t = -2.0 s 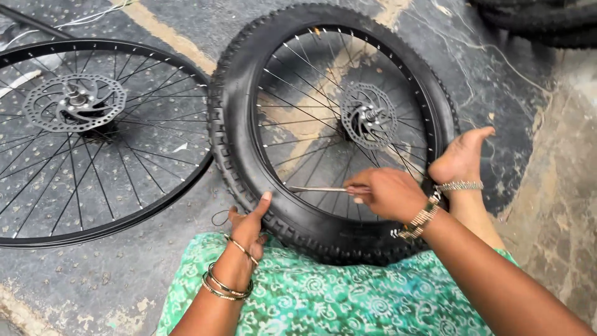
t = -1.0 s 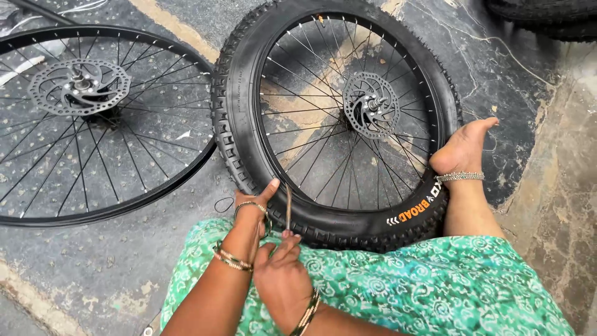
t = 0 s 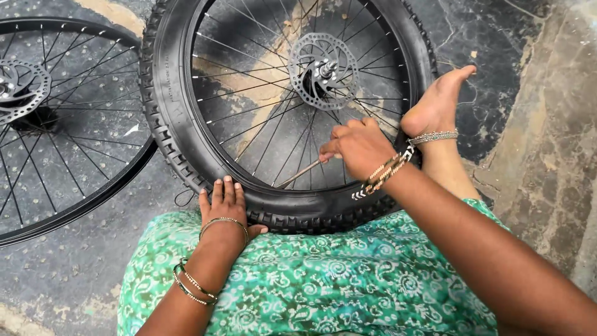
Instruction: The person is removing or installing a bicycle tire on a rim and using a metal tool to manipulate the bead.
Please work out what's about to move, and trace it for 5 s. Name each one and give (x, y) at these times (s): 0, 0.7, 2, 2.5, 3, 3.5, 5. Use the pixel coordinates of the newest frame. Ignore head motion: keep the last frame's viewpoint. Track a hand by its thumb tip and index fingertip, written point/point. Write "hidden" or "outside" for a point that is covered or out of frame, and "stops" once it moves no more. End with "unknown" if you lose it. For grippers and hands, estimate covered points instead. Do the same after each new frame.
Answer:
bicycle wheel with fat black tire: (291, 98) (285, 101) (280, 101) (275, 105) (282, 100) (274, 103) (274, 103)
screwdriver with reddish handle: (312, 166) (283, 199) (316, 162) (308, 164) (311, 237) (329, 237) (342, 207)
left hand: (266, 232)/(236, 182) (260, 231)/(238, 185) (289, 231)/(270, 194) (293, 234)/(273, 196) (292, 238)/(276, 204) (289, 245)/(280, 210) (305, 238)/(289, 205)
right hand: (335, 155)/(323, 157) (292, 211)/(284, 202) (334, 140)/(324, 145) (306, 136)/(307, 143) (320, 282)/(313, 272) (362, 272)/(352, 250) (366, 226)/(347, 217)

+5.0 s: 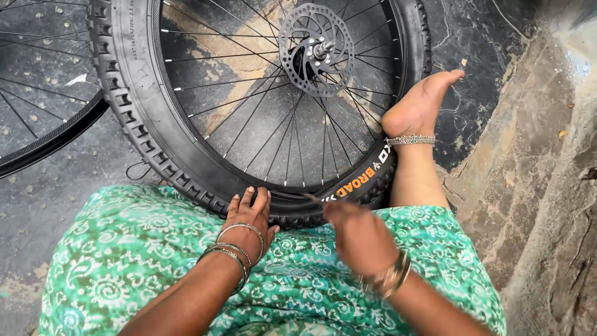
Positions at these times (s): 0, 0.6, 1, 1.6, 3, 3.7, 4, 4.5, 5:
bicycle wheel with fat black tire: (266, 79) (252, 74) (246, 75) (236, 78) (235, 75) (231, 83) (237, 82) (266, 70) (258, 47)
screwdriver with reddish handle: (322, 203) (322, 224) (354, 164) (333, 150) (360, 227) (358, 180) (357, 160) outside outside
left hand: (277, 227)/(264, 191) (291, 233)/(284, 203) (289, 224)/(284, 201) (288, 232)/(289, 204) (308, 220)/(310, 204) (315, 216)/(317, 200) (316, 217)/(319, 200) (288, 209)/(295, 188) (158, 135)/(175, 112)
right hand: (343, 225)/(325, 213) (357, 258)/(332, 228) (384, 157)/(366, 152) (339, 132)/(337, 121) (397, 252)/(373, 230) (377, 127)/(382, 125) (391, 153)/(376, 154) outside outside

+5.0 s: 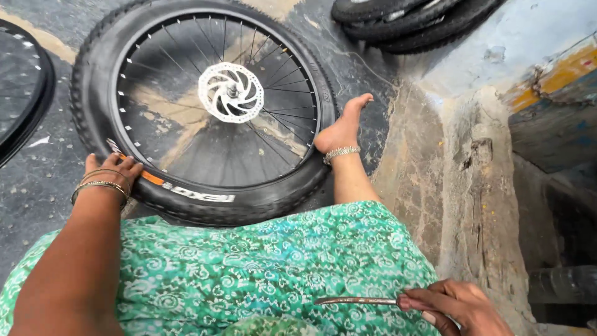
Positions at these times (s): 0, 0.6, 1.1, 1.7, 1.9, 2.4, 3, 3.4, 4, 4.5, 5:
bicycle wheel with fat black tire: (207, 107) (228, 109) (231, 108) (230, 107) (228, 107) (226, 108) (225, 108) (223, 108) (225, 110) (219, 103) (216, 107)
screwdriver with reddish handle: (382, 301) (264, 172) (214, 148) (181, 152) (171, 189) (196, 161) (228, 158) (218, 157) (204, 207) (206, 190) (242, 153)
left hand: (131, 186)/(144, 166) (148, 204)/(159, 153) (144, 176)/(164, 160) (146, 178)/(164, 163) (147, 178)/(163, 163) (148, 187)/(167, 171) (147, 186)/(167, 172) (146, 187)/(166, 173) (158, 191)/(177, 172) (166, 221)/(184, 184) (170, 203)/(185, 184)
right hand: (422, 311)/(409, 290) (286, 175)/(280, 169) (227, 141)/(226, 143) (192, 153)/(184, 148) (162, 223)/(167, 217) (219, 174)/(212, 167) (252, 152)/(242, 154) (234, 142)/(226, 142) (211, 242)/(209, 241) (227, 234)/(228, 231) (256, 146)/(252, 143)

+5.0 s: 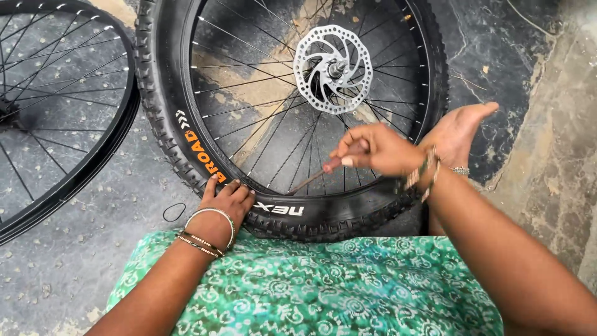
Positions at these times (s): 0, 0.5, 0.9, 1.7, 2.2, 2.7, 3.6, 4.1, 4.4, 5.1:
bicycle wheel with fat black tire: (295, 93) (292, 87) (305, 93) (278, 99) (268, 99) (270, 103) (252, 108) (252, 105) (236, 100) (244, 115)
screwdriver with reddish handle: (325, 170) (309, 184) (300, 241) (337, 178) (328, 197) (321, 247) (435, 210) (355, 172) (346, 171) (362, 240)
left hand: (236, 213)/(253, 190) (239, 207)/(253, 191) (263, 223)/(273, 198) (248, 251)/(266, 224) (252, 250)/(272, 220) (293, 246)/(298, 224) (301, 244)/(302, 228) (298, 242)/(298, 226) (300, 246)/(302, 228) (334, 243)/(319, 211)
right hand: (344, 162)/(339, 157) (317, 180)/(321, 177) (312, 288)/(308, 284) (354, 162)/(353, 157) (336, 182)/(342, 184) (335, 300)/(331, 292) (448, 233)/(443, 223) (370, 149)/(364, 153) (354, 162)/(356, 153) (443, 116)/(444, 109)

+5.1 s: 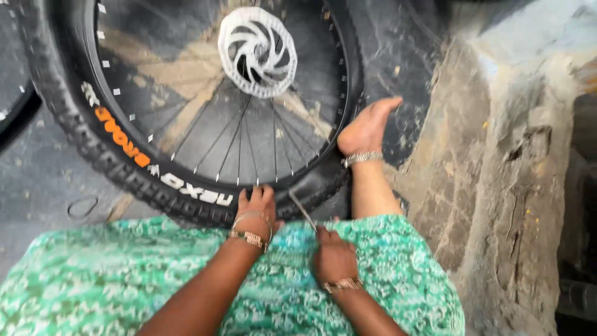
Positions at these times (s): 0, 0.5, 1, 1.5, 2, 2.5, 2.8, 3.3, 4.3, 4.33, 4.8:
bicycle wheel with fat black tire: (201, 75) outside outside hidden hidden hidden hidden hidden hidden hidden hidden
screwdriver with reddish handle: (308, 217) (328, 151) (307, 146) (304, 148) (322, 188) (413, 321) outside (416, 222) hidden hidden hidden
bare black spoked wheel with disc rotor: (14, 93) (14, 93) (14, 93) (14, 93) (14, 93) (14, 93) (14, 93) (14, 93) outside outside outside
left hand: (282, 218)/(269, 189) (280, 227)/(270, 193) (282, 228)/(270, 197) (280, 224)/(272, 198) (289, 224)/(284, 194) (278, 249)/(275, 228) (292, 266)/(278, 238) (129, 186)/(117, 163) outside outside outside/(28, 175)
right hand: (380, 104)/(380, 100) (353, 146)/(348, 146) (316, 131)/(312, 124) (307, 131)/(307, 116) (340, 218)/(339, 196) outside/(397, 308) outside/(434, 333) (411, 229)/(409, 219) unknown

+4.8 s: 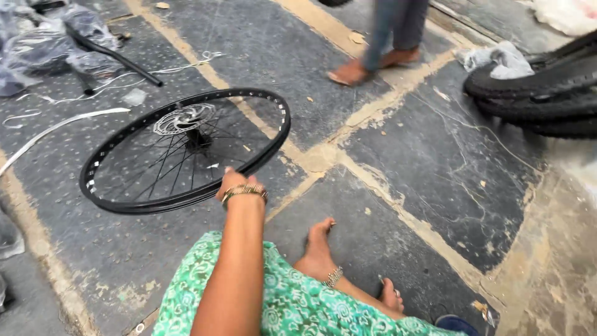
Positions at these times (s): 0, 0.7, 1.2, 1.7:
bare black spoked wheel with disc rotor: (187, 149) (348, 154) (397, 194) (400, 191)
left hand: (225, 167)/(230, 184) (396, 182)/(394, 202) (336, 222)/(334, 227) (337, 218)/(336, 220)

